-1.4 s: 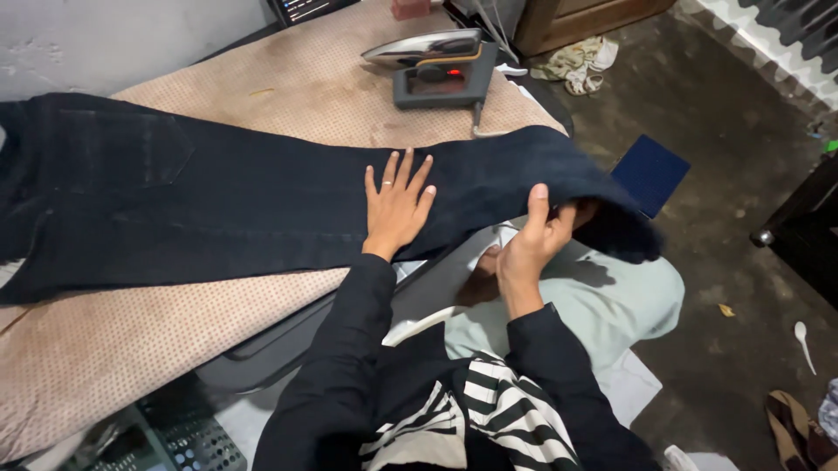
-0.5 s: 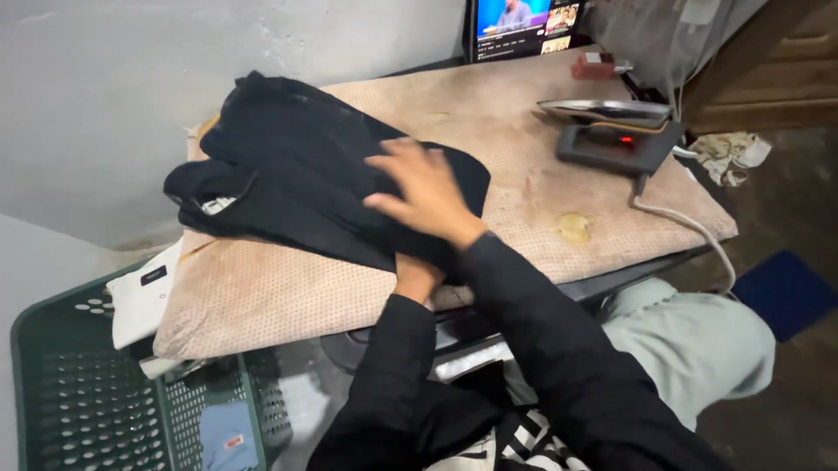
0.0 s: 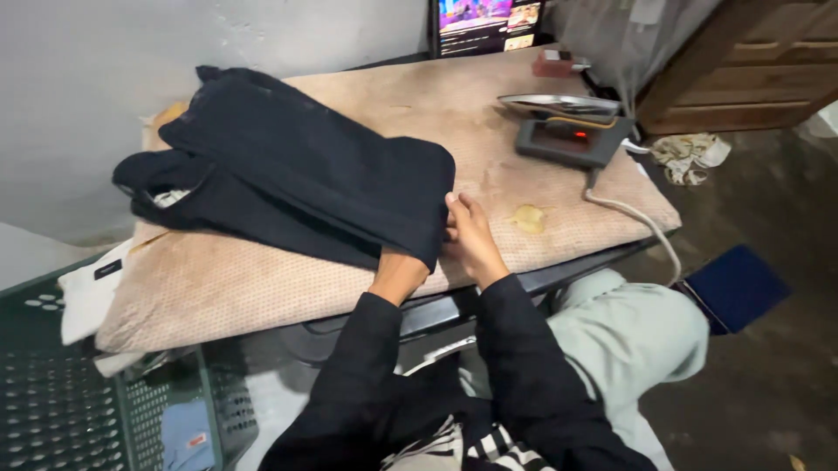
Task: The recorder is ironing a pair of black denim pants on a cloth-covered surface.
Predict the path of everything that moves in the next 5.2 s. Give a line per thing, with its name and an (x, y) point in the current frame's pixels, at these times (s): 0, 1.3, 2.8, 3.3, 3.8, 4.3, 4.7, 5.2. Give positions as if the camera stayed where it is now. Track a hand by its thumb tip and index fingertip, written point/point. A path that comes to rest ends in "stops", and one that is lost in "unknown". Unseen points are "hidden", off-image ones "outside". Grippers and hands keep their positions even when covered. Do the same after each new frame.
black denim pants: (301, 170) (401, 202) (405, 195) (405, 195) (410, 200) (405, 196) (400, 196) (405, 203)
left hand: (431, 244)/(447, 222) (292, 236)/(266, 232) (249, 216)/(273, 214) (220, 236)/(245, 217) (279, 217)/(255, 180) (307, 157)/(274, 149) (307, 155)/(285, 139) (280, 184)/(260, 182)
right hand: (450, 198)/(459, 195) (442, 237)/(449, 205) (373, 248)/(336, 204) (356, 249)/(324, 218) (367, 263)/(336, 230) (434, 308)/(433, 275) (457, 285)/(468, 270) (495, 256)/(510, 233)

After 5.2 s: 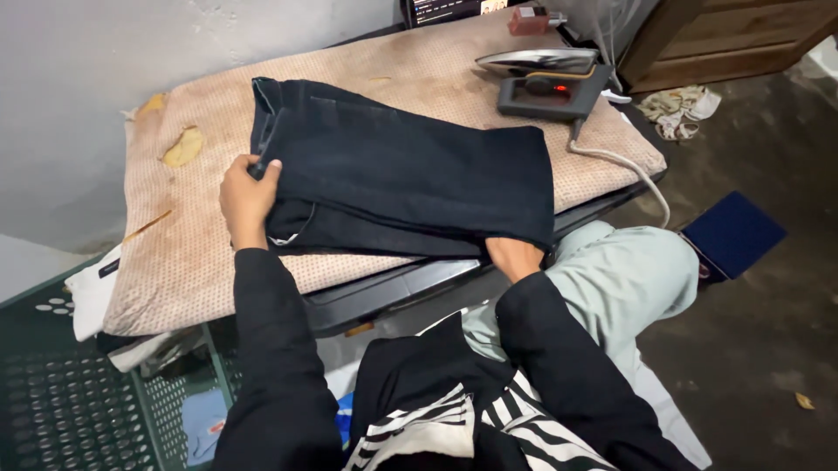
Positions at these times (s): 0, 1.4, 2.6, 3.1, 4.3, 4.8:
black denim pants: (399, 173) (381, 167) (318, 178) (318, 178) (308, 186) (274, 170)
grey electric clothes iron: (547, 82) (547, 82) (547, 82) (541, 75) (422, 178) (313, 178)
left hand: (279, 165)/(260, 165) (253, 155)/(225, 165) (457, 145)/(444, 116) (457, 146)/(432, 120) (219, 204)/(192, 198) (206, 192)/(208, 194)
right hand: (491, 218)/(504, 195) (514, 141)/(530, 132) (483, 133)/(487, 123) (516, 117)/(519, 99) (411, 189)/(441, 161) (312, 188)/(342, 156)

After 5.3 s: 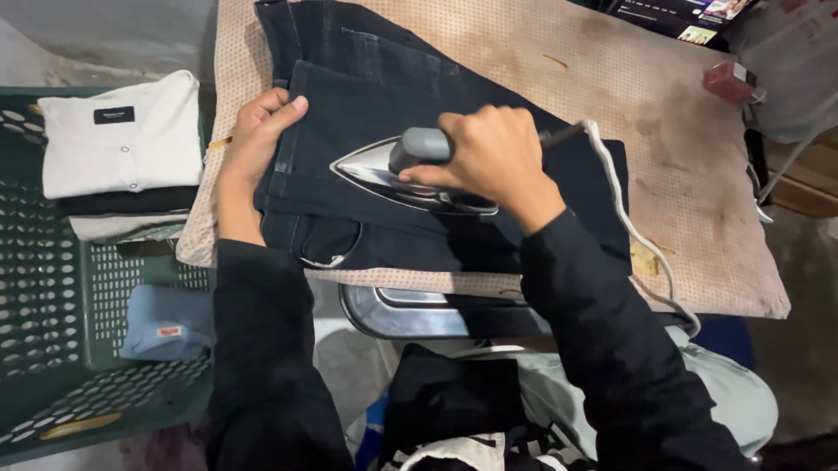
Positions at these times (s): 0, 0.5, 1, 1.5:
black denim pants: (419, 137) (428, 208) stops
grey electric clothes iron: (419, 174) (379, 167) (414, 147) (500, 176)
left hand: (300, 104)/(302, 114) (241, 85)/(284, 100) (227, 88)/(276, 88) (400, 130)/(344, 55)
right hand: (402, 180)/(458, 146) (353, 178)/(407, 137) (383, 139)/(441, 119) (464, 156)/(516, 152)

